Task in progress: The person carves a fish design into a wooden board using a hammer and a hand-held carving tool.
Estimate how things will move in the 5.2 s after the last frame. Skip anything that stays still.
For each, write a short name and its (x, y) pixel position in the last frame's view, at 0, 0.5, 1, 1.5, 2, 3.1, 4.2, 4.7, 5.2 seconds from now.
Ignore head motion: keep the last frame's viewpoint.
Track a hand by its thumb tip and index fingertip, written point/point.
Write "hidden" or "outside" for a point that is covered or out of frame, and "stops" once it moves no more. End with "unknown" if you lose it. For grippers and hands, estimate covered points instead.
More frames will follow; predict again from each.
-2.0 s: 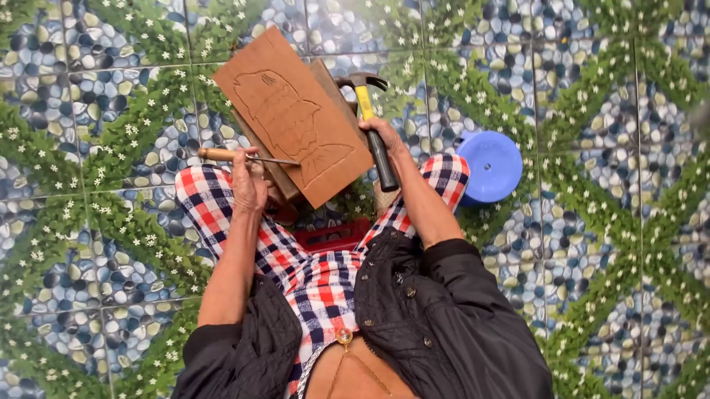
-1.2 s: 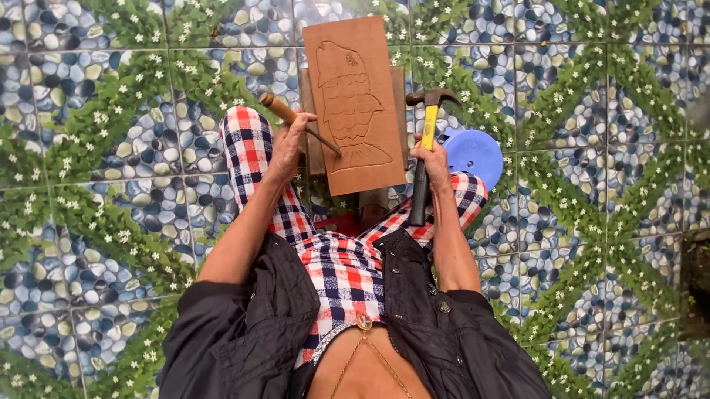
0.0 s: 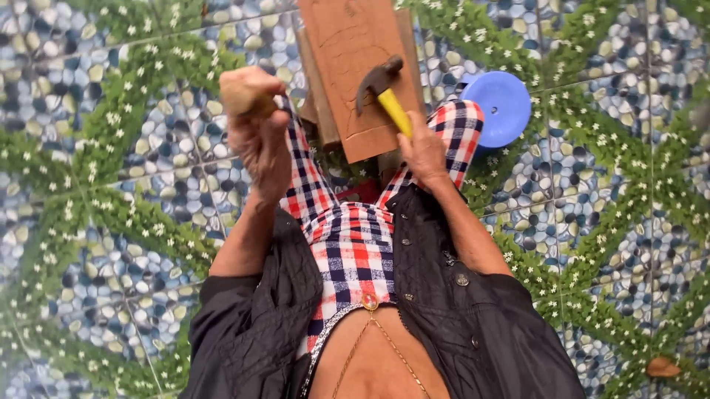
claw hammer with yellow and black handle: (394, 109) (413, 126) (401, 136) (399, 137) (399, 137) (402, 136) (340, 146) (360, 125) (349, 144)
wooden-handled carving chisel: (251, 104) (317, 120) (302, 116) (305, 116) (306, 115) (308, 116) (316, 117) (300, 121) (320, 114)
left hand: (276, 115)/(278, 92) (335, 121)/(328, 105) (307, 113)/(301, 104) (304, 114)/(300, 105) (309, 113)/(302, 104) (313, 114)/(306, 106) (318, 119)/(324, 108) (324, 119)/(316, 115) (337, 146)/(344, 159)
right hand: (402, 133)/(408, 114) (415, 155)/(407, 157) (401, 161)/(401, 175) (403, 166)/(398, 165) (404, 166)/(398, 165) (409, 165)/(404, 156) (378, 163)/(342, 137) (390, 152)/(366, 117) (392, 158)/(355, 138)

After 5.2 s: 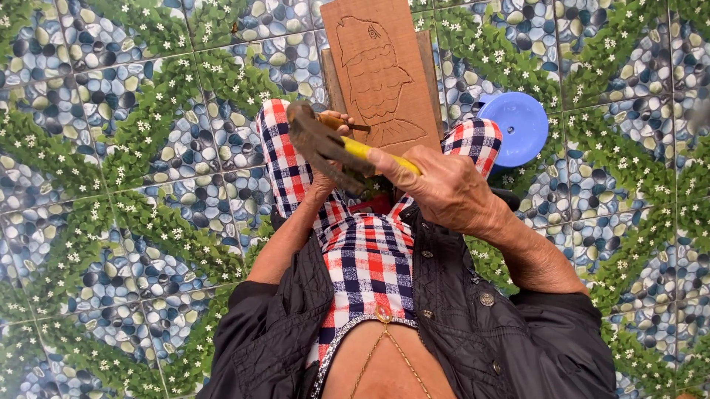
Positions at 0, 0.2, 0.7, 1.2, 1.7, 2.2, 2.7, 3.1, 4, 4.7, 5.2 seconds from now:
claw hammer with yellow and black handle: (364, 153) (366, 149) (380, 139) (351, 166) (381, 142) (386, 143) (377, 161) (378, 156) (384, 153) (398, 156) (387, 163)
wooden-handled carving chisel: (335, 122) (338, 121) (317, 130) (335, 130) (324, 136) (324, 134) (342, 128) (349, 126) (322, 130) (332, 128) (348, 125)
left hand: (350, 154)/(357, 167) (348, 128)/(335, 114) (332, 127)/(324, 121) (342, 129)/(340, 119) (343, 131)/(337, 133) (339, 131)/(335, 131) (340, 129)/(352, 123) (359, 131)/(358, 137) (350, 127)/(349, 124) (356, 133)/(349, 135) (368, 128)/(362, 129)
right hand: (407, 168)/(371, 147) (400, 159)/(358, 139) (411, 164)/(386, 129) (395, 175)/(356, 158) (413, 167)/(389, 132) (417, 171)/(396, 137) (414, 180)/(387, 156) (421, 171)/(387, 151) (420, 175)/(394, 146) (432, 177)/(410, 152) (431, 180)/(398, 158)

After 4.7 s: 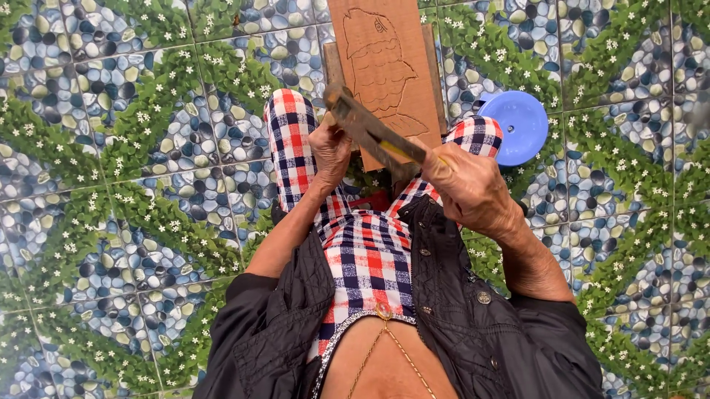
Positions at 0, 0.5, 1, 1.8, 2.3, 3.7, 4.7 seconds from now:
claw hammer with yellow and black handle: (397, 147) (386, 154) (406, 133) (447, 161) (445, 155) (402, 128) (379, 136)
wooden-handled carving chisel: (332, 120) (347, 116) (324, 116) (325, 118) (328, 116) (330, 116) (334, 120)
left hand: (356, 125)/(348, 127) (367, 120)/(361, 121) (343, 119)/(337, 113) (333, 116)/(327, 107) (338, 115)/(330, 105) (342, 116)/(337, 112) (361, 122)/(360, 128)
right hand: (431, 169)/(409, 143) (429, 172)/(396, 149) (429, 171)/(419, 134) (450, 182)/(456, 154) (449, 179)/(455, 148) (428, 166)/(418, 130) (429, 155)/(392, 130)

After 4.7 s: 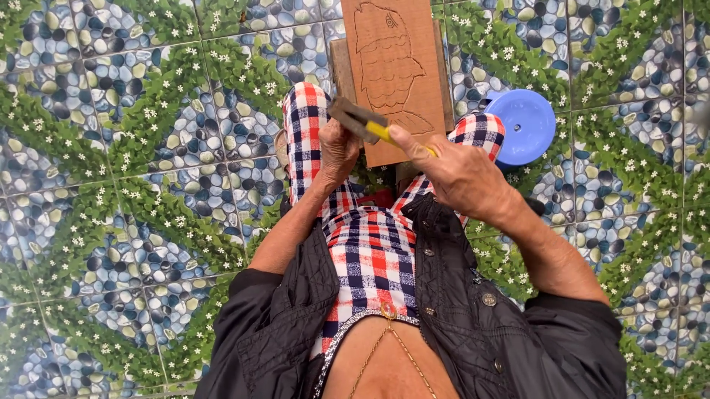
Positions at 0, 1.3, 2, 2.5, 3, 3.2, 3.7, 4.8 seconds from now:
claw hammer with yellow and black handle: (383, 133) (418, 122) (400, 148) (400, 150) (400, 141) (391, 132) (389, 144) (394, 147)
left hand: (365, 120)/(364, 126) (350, 121)/(345, 119) (358, 124)/(357, 130) (368, 123)/(365, 127) (361, 117)/(371, 114) (362, 117)/(372, 114) (361, 128)/(366, 131) (367, 126)/(372, 129)
right hand: (433, 153)/(396, 127) (451, 158)/(437, 122) (444, 167)/(415, 143) (454, 166)/(418, 143) (458, 161)/(420, 138) (449, 151)/(405, 124) (432, 168)/(402, 139) (446, 166)/(409, 140)

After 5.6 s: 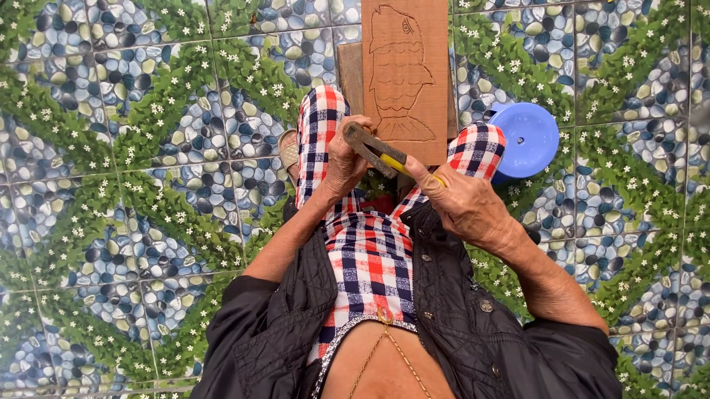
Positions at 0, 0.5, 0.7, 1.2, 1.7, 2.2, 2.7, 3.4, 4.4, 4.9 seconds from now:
claw hammer with yellow and black handle: (394, 163) (408, 153) (420, 165) (409, 152) (409, 168) (398, 165) (403, 158) (406, 146) (427, 174) (395, 167)
left hand: (374, 134)/(374, 131) (372, 132)/(376, 132) (370, 132)/(374, 135) (375, 132)/(374, 133) (368, 134)/(377, 135) (365, 135)/(375, 134) (366, 132)/(374, 130) (360, 134)/(361, 134) (359, 135)/(357, 138) (354, 138)/(359, 135)
right hand: (436, 185)/(407, 156) (438, 187)/(420, 157) (450, 194)/(430, 170) (442, 183)/(423, 154) (447, 191)/(420, 165) (442, 187)/(413, 160) (443, 183)/(417, 160) (438, 182)/(420, 153) (457, 200)/(441, 185) (445, 189)/(414, 164)

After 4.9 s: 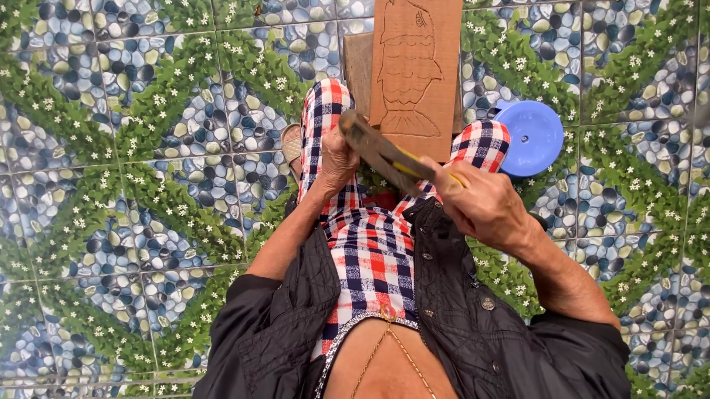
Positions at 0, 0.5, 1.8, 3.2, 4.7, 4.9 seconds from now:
claw hammer with yellow and black handle: (402, 162) (400, 155) (423, 143) (403, 141) (422, 145) (422, 145)
left hand: (360, 133)/(364, 130) (376, 135)/(374, 123) (354, 134)/(354, 123) (365, 129)/(375, 127) (351, 134)/(351, 125) (353, 135)/(354, 126)
right hand: (451, 185)/(421, 158) (453, 183)/(420, 157) (457, 176)/(437, 147) (452, 161)/(415, 131) (454, 174)/(436, 140) (453, 177)/(436, 143)

